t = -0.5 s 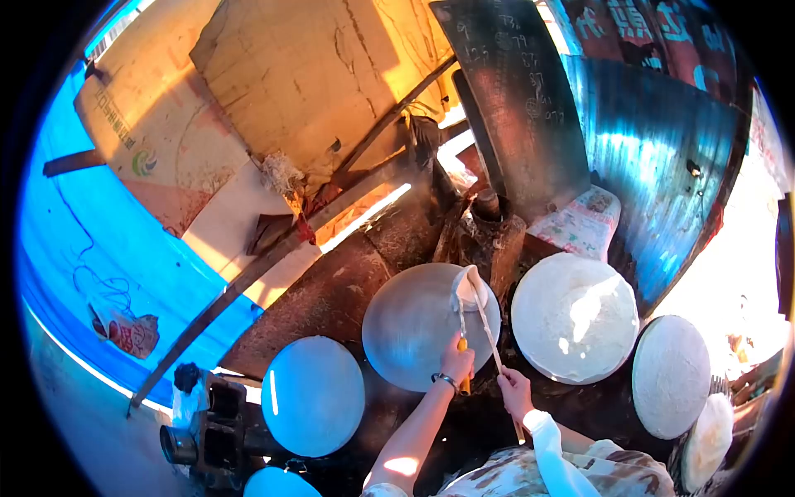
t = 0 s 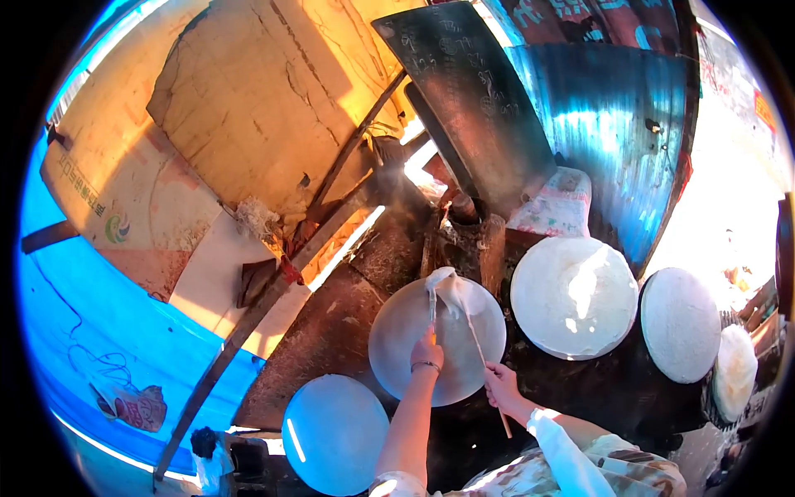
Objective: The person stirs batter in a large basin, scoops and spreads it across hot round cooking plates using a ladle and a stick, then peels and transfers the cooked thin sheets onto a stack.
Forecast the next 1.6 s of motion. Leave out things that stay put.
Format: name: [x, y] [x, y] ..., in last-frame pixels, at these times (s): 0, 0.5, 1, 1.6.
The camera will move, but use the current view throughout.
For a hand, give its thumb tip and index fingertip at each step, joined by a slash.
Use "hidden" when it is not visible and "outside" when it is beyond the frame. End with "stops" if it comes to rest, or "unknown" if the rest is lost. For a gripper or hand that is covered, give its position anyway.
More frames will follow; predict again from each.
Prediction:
batter-coated ladle with orange handle: [432, 311] [394, 320] [387, 383] [368, 380]
long wooden spreading stick: [481, 357] [470, 346] [460, 315] [443, 325]
left hand: [435, 347]/[432, 327] [409, 347]/[403, 332] [413, 407]/[407, 402] [427, 412]/[419, 407]
right hand: [488, 370]/[485, 367] [475, 349]/[475, 347] [459, 319]/[459, 316] [470, 330]/[469, 330]

